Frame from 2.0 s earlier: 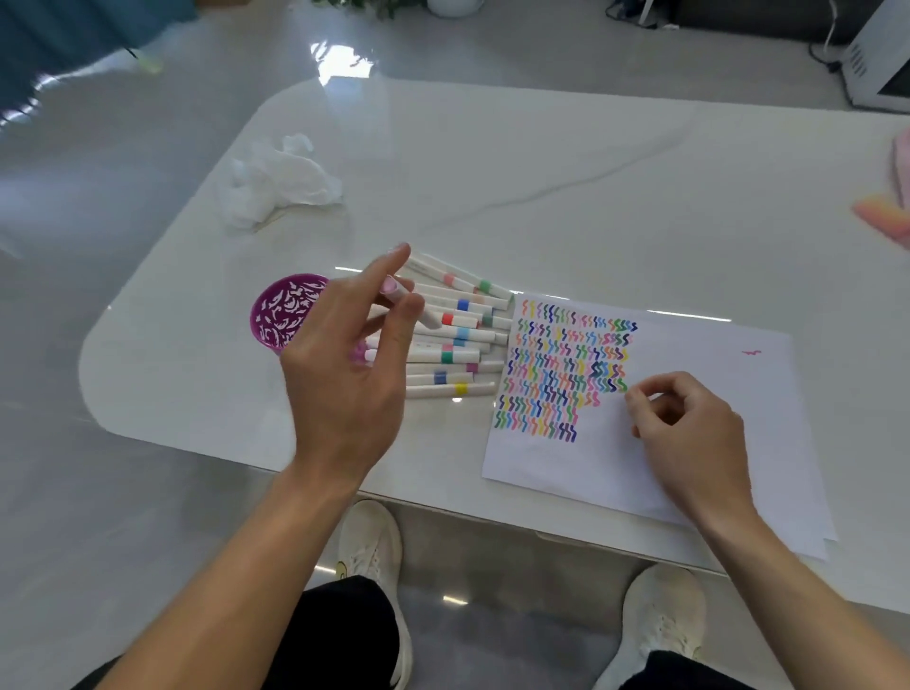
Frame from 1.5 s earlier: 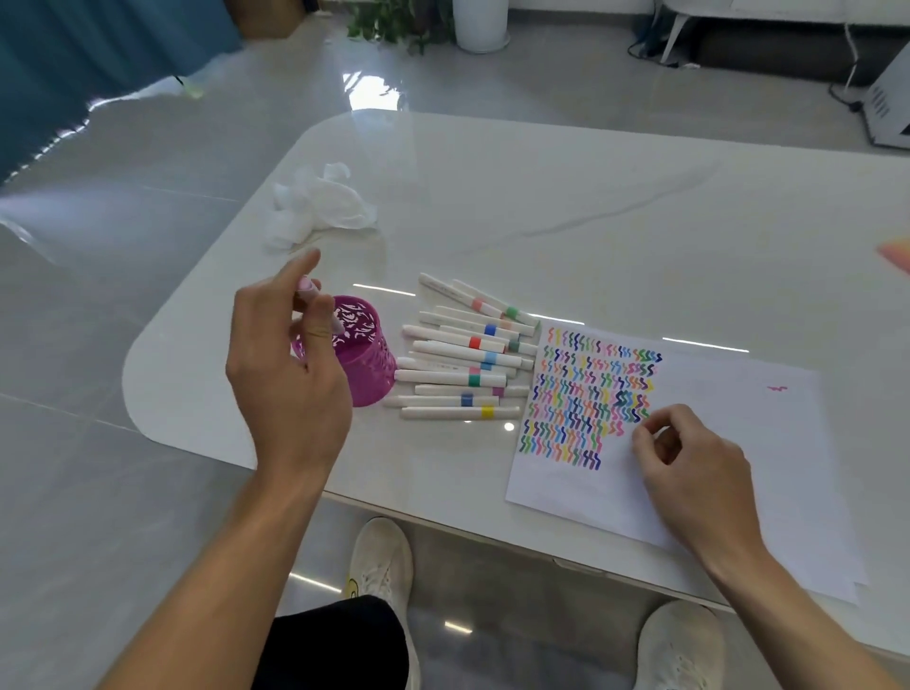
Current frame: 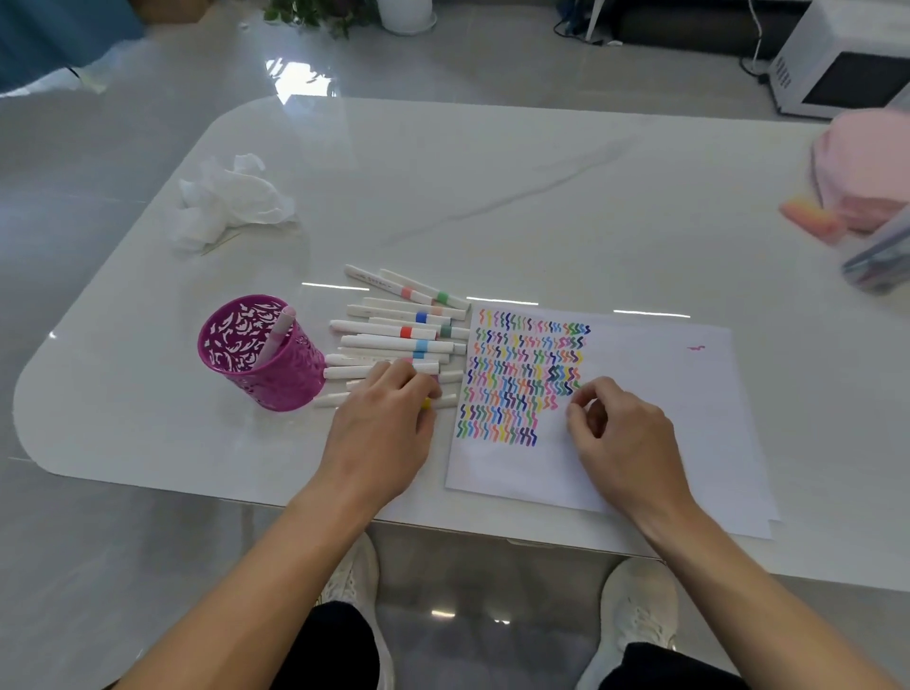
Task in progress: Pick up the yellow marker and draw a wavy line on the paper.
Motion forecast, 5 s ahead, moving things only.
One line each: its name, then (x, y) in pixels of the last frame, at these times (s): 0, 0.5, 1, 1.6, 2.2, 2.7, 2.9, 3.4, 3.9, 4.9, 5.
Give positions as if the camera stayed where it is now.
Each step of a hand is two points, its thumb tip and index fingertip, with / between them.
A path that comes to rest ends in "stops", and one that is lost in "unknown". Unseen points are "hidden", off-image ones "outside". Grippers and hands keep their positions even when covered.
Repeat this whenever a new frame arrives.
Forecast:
white marker with yellow band: (419, 403) (422, 399) (518, 416) (577, 427) (578, 437) (576, 438) (580, 442) (592, 432) (605, 420) (618, 431) (618, 432)
left hand: (434, 407)/(437, 389) (459, 391)/(450, 385) (520, 378)/(517, 354) (553, 418)/(566, 423) (551, 415)/(554, 430) (538, 415)/(545, 432) (537, 414)/(544, 434) (537, 403)/(535, 405) (519, 416)/(515, 391) stops
right hand: (575, 405)/(578, 412) (576, 408)/(579, 413) (541, 417)/(534, 405) (567, 429)/(569, 416) (565, 426)/(555, 414) (555, 428)/(556, 428) (551, 430)/(587, 447) (562, 423)/(596, 438) (623, 397)/(582, 376) (582, 406)/(610, 416) (582, 406)/(613, 416)

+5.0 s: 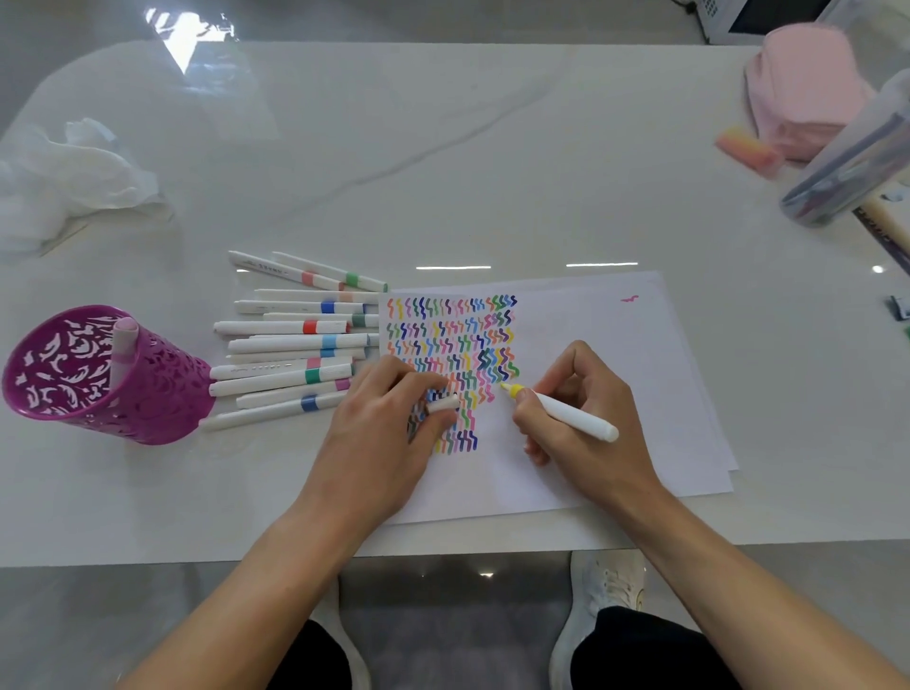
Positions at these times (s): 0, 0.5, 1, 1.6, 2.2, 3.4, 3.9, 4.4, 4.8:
white marker with yellow band: (563, 411) (558, 415) (554, 416) (558, 415) (590, 397) (566, 402) (540, 383) (538, 396) (522, 383)
left hand: (452, 413)/(441, 378) (450, 411)/(441, 376) (450, 408)/(440, 375) (448, 408)/(439, 375) (453, 409)/(434, 392) (485, 406)/(478, 376) (475, 393)/(475, 382) (468, 406)/(470, 409) (469, 389)/(472, 379)
right hand: (519, 392)/(552, 399) (515, 398)/(543, 403) (512, 393)/(541, 403) (515, 404)/(546, 407) (551, 371)/(561, 380) (517, 381)/(536, 392) (513, 369)/(519, 388) (504, 386)/(517, 405) (513, 379)/(507, 378)

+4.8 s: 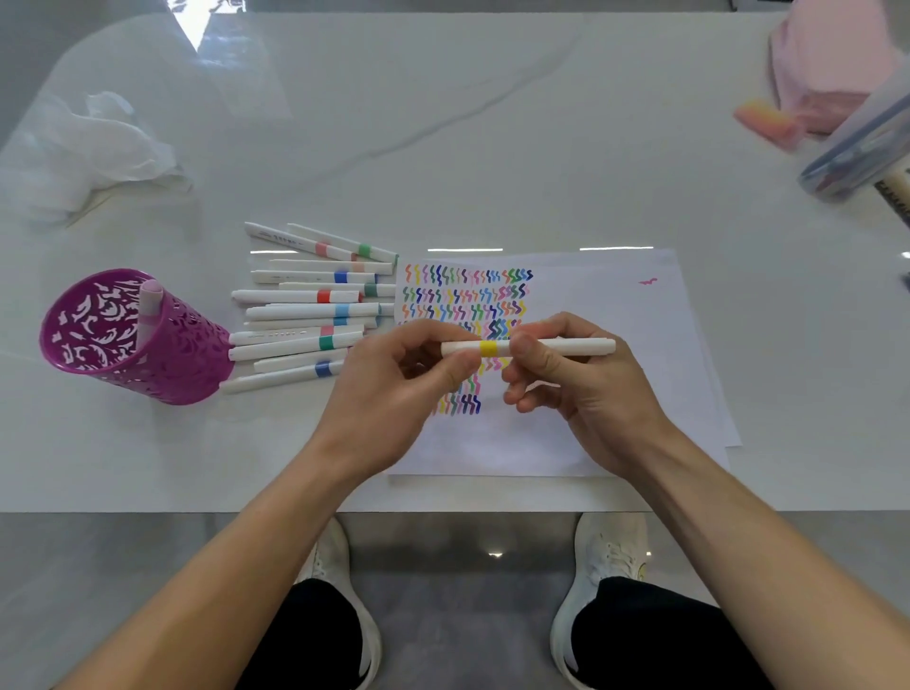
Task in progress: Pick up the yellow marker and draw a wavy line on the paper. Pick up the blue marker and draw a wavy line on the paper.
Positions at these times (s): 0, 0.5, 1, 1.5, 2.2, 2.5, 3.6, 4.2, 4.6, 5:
white marker with yellow band: (528, 347) (364, 308) (26, 266) (110, 302) (138, 308) (149, 311) stops
white marker with blue band: (290, 376) (290, 376) (290, 376) (290, 376) (290, 376) (290, 376) (290, 376) (323, 367) (422, 330) (516, 370)
left hand: (476, 352)/(479, 343) (325, 294)/(331, 269) outside (83, 296)/(109, 280) (223, 311)/(189, 254) (319, 357)/(326, 320) (339, 370)/(347, 361) (383, 355)/(380, 343) (404, 293)/(393, 267) (499, 351)/(504, 345)
right hand: (518, 341)/(513, 343) (507, 350)/(507, 337) (514, 362)/(512, 364) (512, 362)/(512, 364) (508, 360)/(512, 363) (511, 361)/(514, 358) (509, 364)/(512, 354) (509, 365)/(511, 356) (511, 351)/(520, 326) (504, 366)/(510, 338)

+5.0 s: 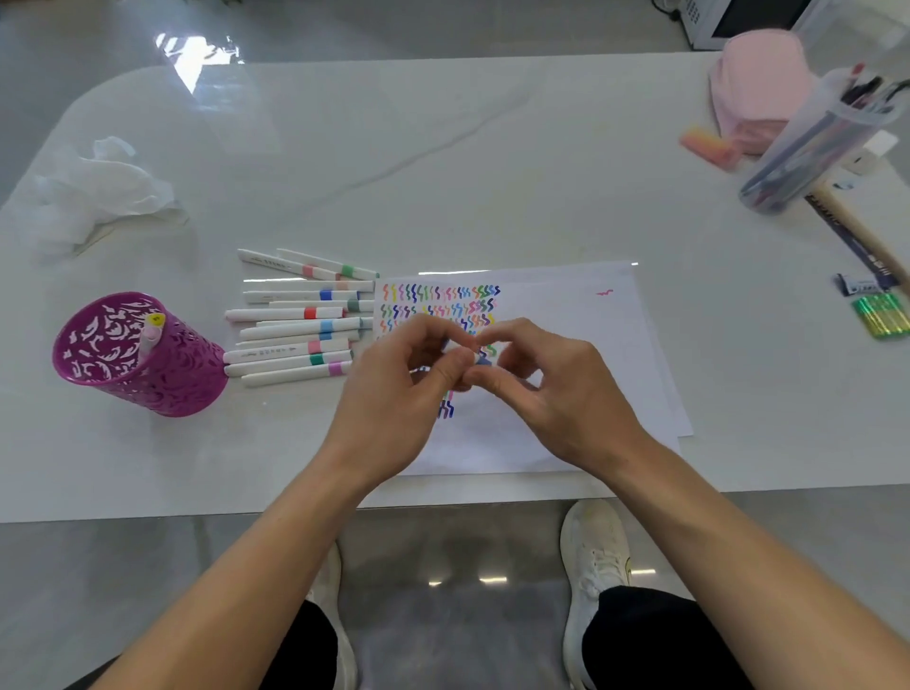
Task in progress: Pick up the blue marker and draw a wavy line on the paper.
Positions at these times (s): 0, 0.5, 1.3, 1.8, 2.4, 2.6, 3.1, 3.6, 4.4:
white marker with blue band: (475, 364) (503, 381) (522, 364) (517, 364) (530, 375) (530, 375) (525, 374) (528, 374) (561, 351)
left hand: (465, 352)/(468, 346) (474, 364)/(474, 386) (434, 357)/(432, 357) (439, 370)/(445, 351) (442, 369)/(444, 352) (441, 370)/(444, 353) (440, 365)/(444, 349) (440, 365)/(441, 351) (437, 368)/(432, 357)
right hand: (469, 365)/(476, 342) (473, 381)/(488, 384) (504, 359)/(516, 348) (487, 372)/(491, 348) (496, 365)/(518, 368) (495, 363)/(519, 370) (494, 363)/(516, 371) (496, 364)/(518, 373) (528, 340)/(549, 346)

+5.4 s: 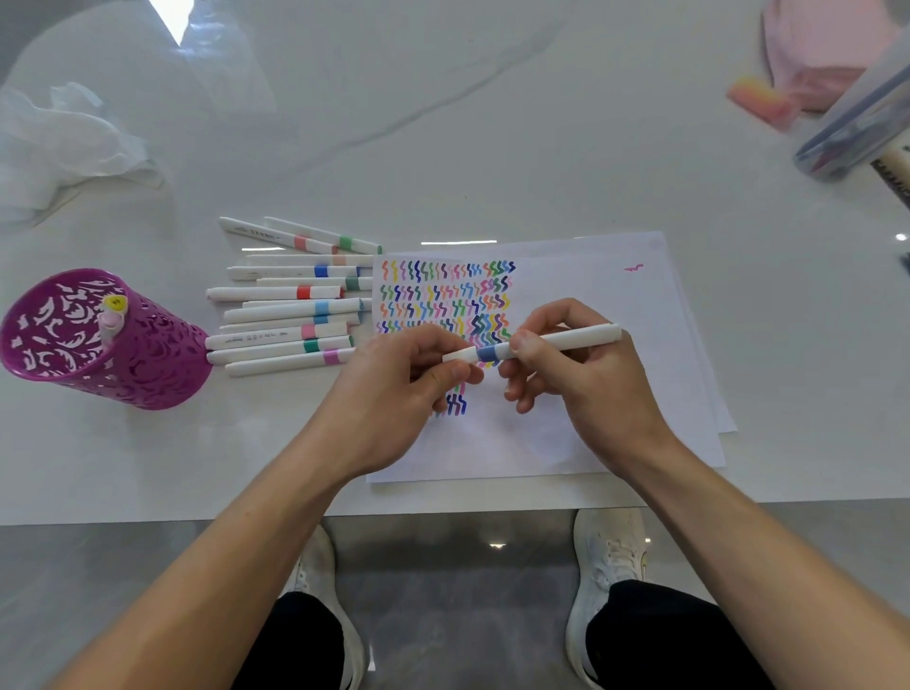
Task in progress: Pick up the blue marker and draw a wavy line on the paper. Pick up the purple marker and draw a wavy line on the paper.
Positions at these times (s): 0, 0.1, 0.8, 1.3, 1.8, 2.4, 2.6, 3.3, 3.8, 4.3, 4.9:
white marker with blue band: (535, 344) (530, 343) (538, 344) (497, 316) (318, 289) outside outside (115, 301) stops
white marker with purple band: (297, 361) (297, 361) (297, 361) (297, 361) (297, 361) (297, 361) (297, 361) (297, 361) (297, 361) (297, 361) (306, 336)
left hand: (466, 359)/(475, 358) (467, 360)/(473, 356) (464, 355)/(471, 381) (436, 310)/(442, 308) (279, 257)/(275, 241) outside outside (65, 331)/(69, 271) (253, 351)/(253, 284) (338, 362)/(338, 343) (330, 331)/(325, 328)
right hand: (516, 334)/(519, 343) (514, 332)/(518, 347) (521, 335)/(522, 349) (521, 320)/(509, 325) (504, 367)/(515, 373) (503, 373)/(512, 379) (503, 373)/(510, 380) (501, 369)/(509, 375) stops

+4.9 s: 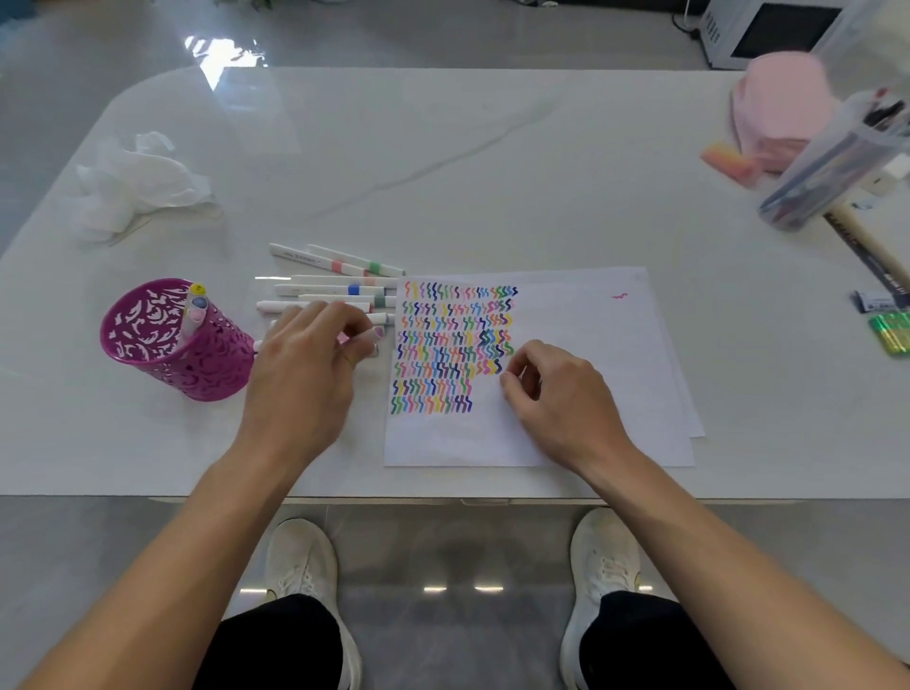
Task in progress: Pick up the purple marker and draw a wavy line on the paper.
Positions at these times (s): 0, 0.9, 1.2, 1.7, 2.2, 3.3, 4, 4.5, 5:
white marker with purple band: (348, 339) (491, 365) (495, 377) (503, 387) (531, 375) (556, 370) (552, 373) (554, 373) (584, 338)
left hand: (368, 335)/(363, 333) (465, 358)/(458, 345) (465, 366)/(465, 375) (468, 363)/(475, 385) (458, 346)/(459, 365) (476, 376)/(472, 378) (478, 379)/(472, 379) (475, 378)/(470, 377) (471, 381)/(469, 375)
right hand: (507, 372)/(513, 378) (461, 386)/(477, 346) (477, 381)/(479, 367) (473, 380)/(478, 383) (496, 362)/(506, 341) (519, 358)/(541, 363) (515, 361)/(540, 372) (516, 366)/(542, 375) (542, 330)/(557, 325)

